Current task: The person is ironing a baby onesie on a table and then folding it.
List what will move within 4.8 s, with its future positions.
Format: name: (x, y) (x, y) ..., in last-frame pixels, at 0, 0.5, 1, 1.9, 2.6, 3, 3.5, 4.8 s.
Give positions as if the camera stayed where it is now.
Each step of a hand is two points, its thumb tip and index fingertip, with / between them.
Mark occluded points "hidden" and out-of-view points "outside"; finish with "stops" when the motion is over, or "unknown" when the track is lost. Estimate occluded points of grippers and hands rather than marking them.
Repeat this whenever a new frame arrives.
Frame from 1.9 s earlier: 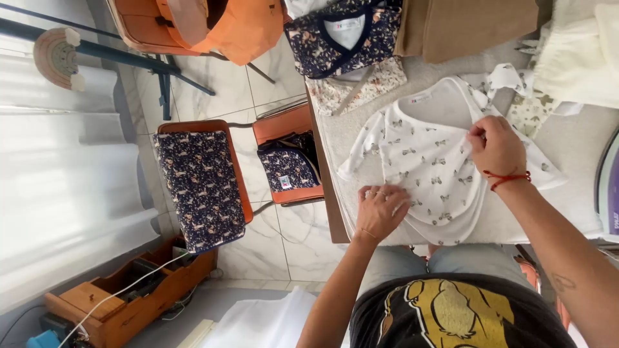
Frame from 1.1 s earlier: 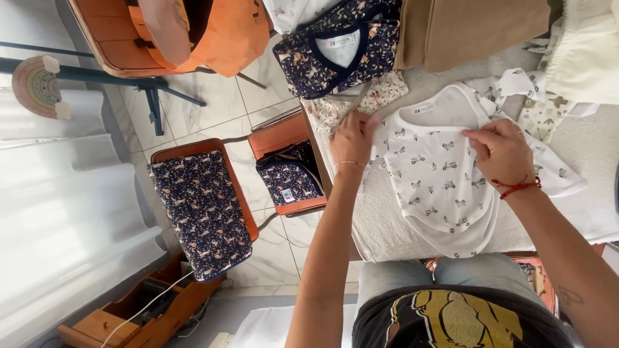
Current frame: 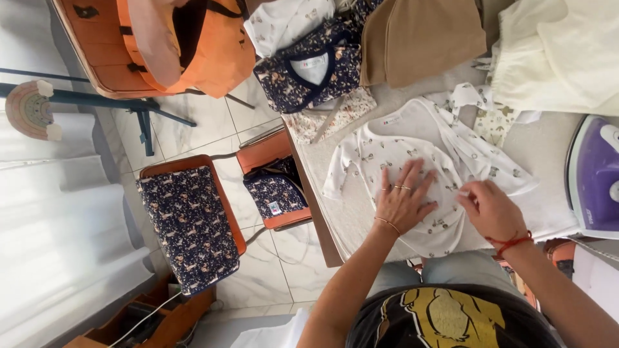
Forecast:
purple and white iron: (598, 176) (598, 176) (520, 184) (411, 194) (413, 200) (407, 195) (414, 174) (416, 197)
left hand: (437, 204)/(432, 169) (455, 208)/(443, 161) (442, 218)/(450, 193) (332, 226)/(330, 233) stops
right hand: (455, 197)/(460, 193) (464, 160)/(467, 159) unknown

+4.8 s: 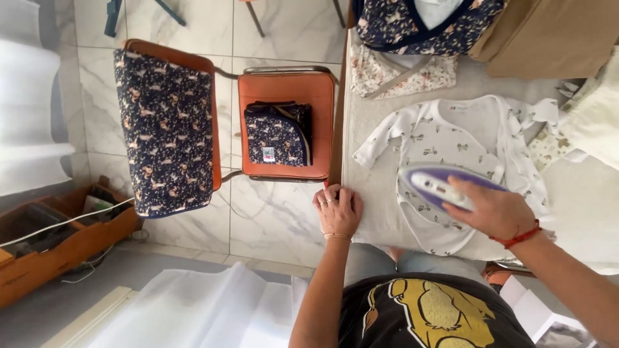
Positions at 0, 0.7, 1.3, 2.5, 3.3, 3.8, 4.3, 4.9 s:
purple and white iron: (453, 193) (460, 185) (451, 176) (516, 187) (505, 188) (474, 138) (466, 142) (479, 159)
left hand: (353, 193)/(347, 198) (355, 194)/(348, 198) (356, 191)/(347, 196) (454, 102)/(454, 95) (431, 97)/(419, 100) (404, 106)/(389, 116) (404, 105)/(390, 114) (401, 111)/(389, 113)
right hand: (449, 204)/(453, 176) (454, 182)/(468, 159) (437, 171)/(457, 161) (481, 188)/(496, 170) (483, 190)/(496, 174) (439, 146)/(450, 117) (434, 146)/(447, 116) (445, 159)/(453, 130)

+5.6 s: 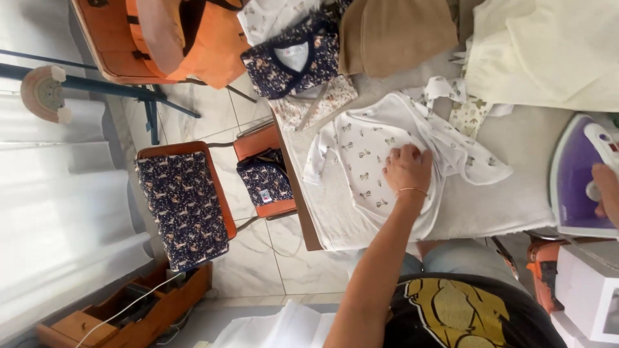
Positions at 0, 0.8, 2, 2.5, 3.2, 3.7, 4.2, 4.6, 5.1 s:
white patterned baby onesie: (392, 164) (386, 177) (385, 167) (390, 166) (381, 163) (378, 165) (376, 160) (385, 160) (380, 161)
purple and white iron: (588, 176) hidden (570, 175) (570, 175) (466, 188) (395, 158) (398, 164) (392, 174) (395, 148)
left hand: (424, 154)/(418, 157) (359, 181)/(360, 177) (354, 195)/(353, 214) (400, 221)/(395, 215) (353, 163)/(349, 160) (361, 167)/(355, 168) (348, 156)/(351, 153) (386, 95)/(384, 91) (361, 108)/(367, 105)
right hand: (587, 179)/(600, 205) (446, 173)/(453, 169) (437, 181)/(436, 179) (448, 183)/(445, 180) (462, 188)/(477, 152) (386, 143)/(399, 120) (389, 160)/(399, 136) (386, 168)/(399, 148) (386, 142)/(400, 118)

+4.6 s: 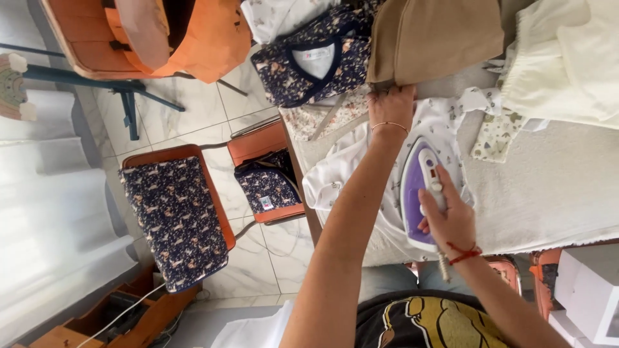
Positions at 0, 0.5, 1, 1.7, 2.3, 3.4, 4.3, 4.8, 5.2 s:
white patterned baby onesie: (406, 172) (409, 178) (409, 187) (404, 192) (402, 191) (409, 188) (404, 196) stops
purple and white iron: (426, 196) (432, 169) (419, 189) (441, 179) (447, 179) (449, 180) (433, 187) (432, 185) (430, 203)
left hand: (409, 102)/(408, 98) (388, 120)/(394, 117) (351, 180)/(356, 175) (367, 199)/(367, 194) (358, 196)/(355, 200) (358, 196)/(354, 201) (336, 230)/(332, 222) (344, 228)/(339, 222) (346, 228)/(341, 221)
right hand: (424, 193)/(437, 170) (427, 166)/(441, 138) (416, 184)/(432, 157) (438, 178)/(438, 148) (435, 179)/(431, 151) (464, 204)/(437, 227) (424, 212)/(394, 207) (416, 207)/(393, 192) (412, 200)/(416, 170)

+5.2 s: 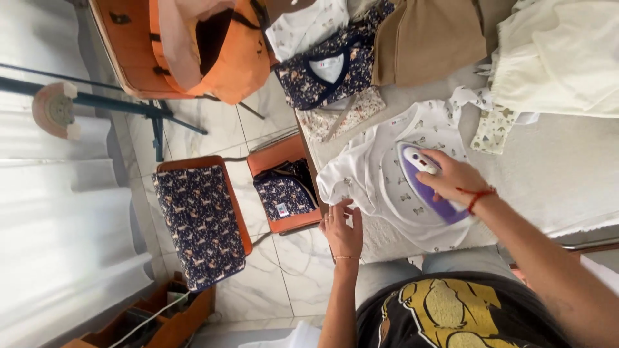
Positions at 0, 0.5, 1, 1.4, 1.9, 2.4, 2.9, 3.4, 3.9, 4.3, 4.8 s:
white patterned baby onesie: (411, 176) (411, 176) (411, 176) (411, 176) (411, 176) (420, 173) (422, 172) (419, 172) (418, 174) (401, 201) (399, 201)
purple and white iron: (433, 184) (429, 146) (437, 163) (433, 147) (419, 171) (576, 197) (495, 219) (481, 223) (569, 212) (589, 173) (585, 168)
left hand: (357, 210)/(352, 203) (364, 195)/(362, 187) (347, 198)/(345, 192) (353, 210)/(351, 204) (363, 213)/(362, 208) (441, 256)/(431, 246) (424, 251)/(416, 247) (417, 250)/(400, 248) (414, 242)/(415, 243) (408, 223)/(409, 217) (483, 165)/(481, 162)
right hand: (416, 177)/(419, 153) (425, 135)/(441, 123) (432, 142)/(447, 129) (426, 135)/(440, 121) (416, 151)/(431, 139) (564, 192)/(565, 161) (478, 252)/(452, 237) (470, 253)/(444, 237) (553, 220)/(539, 192) (576, 169)/(570, 138) (570, 158)/(572, 135)

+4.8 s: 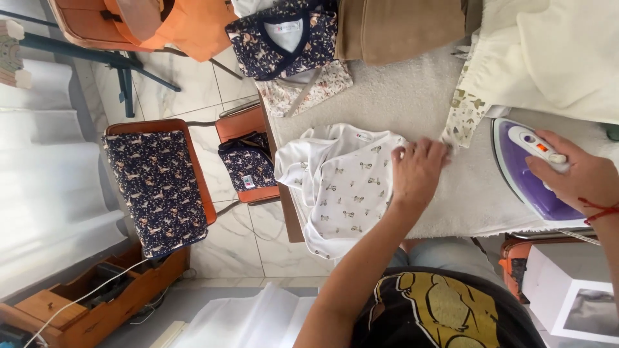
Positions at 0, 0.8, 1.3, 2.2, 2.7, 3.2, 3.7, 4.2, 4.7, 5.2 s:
white patterned baby onesie: (353, 189) (353, 185) (356, 184) (350, 185) (350, 187) (340, 189) (333, 187) (337, 198) (379, 197) (389, 185)
purple and white iron: (542, 171) (504, 213) (561, 205) (457, 185) (443, 170) (537, 182) (491, 168) stops
left hand: (443, 158)/(442, 154) (409, 151)/(400, 144) (467, 184)/(477, 182) (397, 136)/(386, 135) (393, 138)/(384, 135) (299, 154)/(288, 148) (349, 204)/(343, 191) (292, 174)/(278, 172) (293, 148)/(283, 139) (318, 125)/(308, 128)
right hand: (529, 158)/(538, 133) (494, 216)/(489, 185) (553, 202)/(567, 172) (450, 187)/(444, 160) (437, 170)/(435, 143) (535, 166)/(541, 143) (427, 165)/(430, 148) (388, 183)/(393, 170) (437, 184)/(444, 163) (365, 155)/(364, 143)

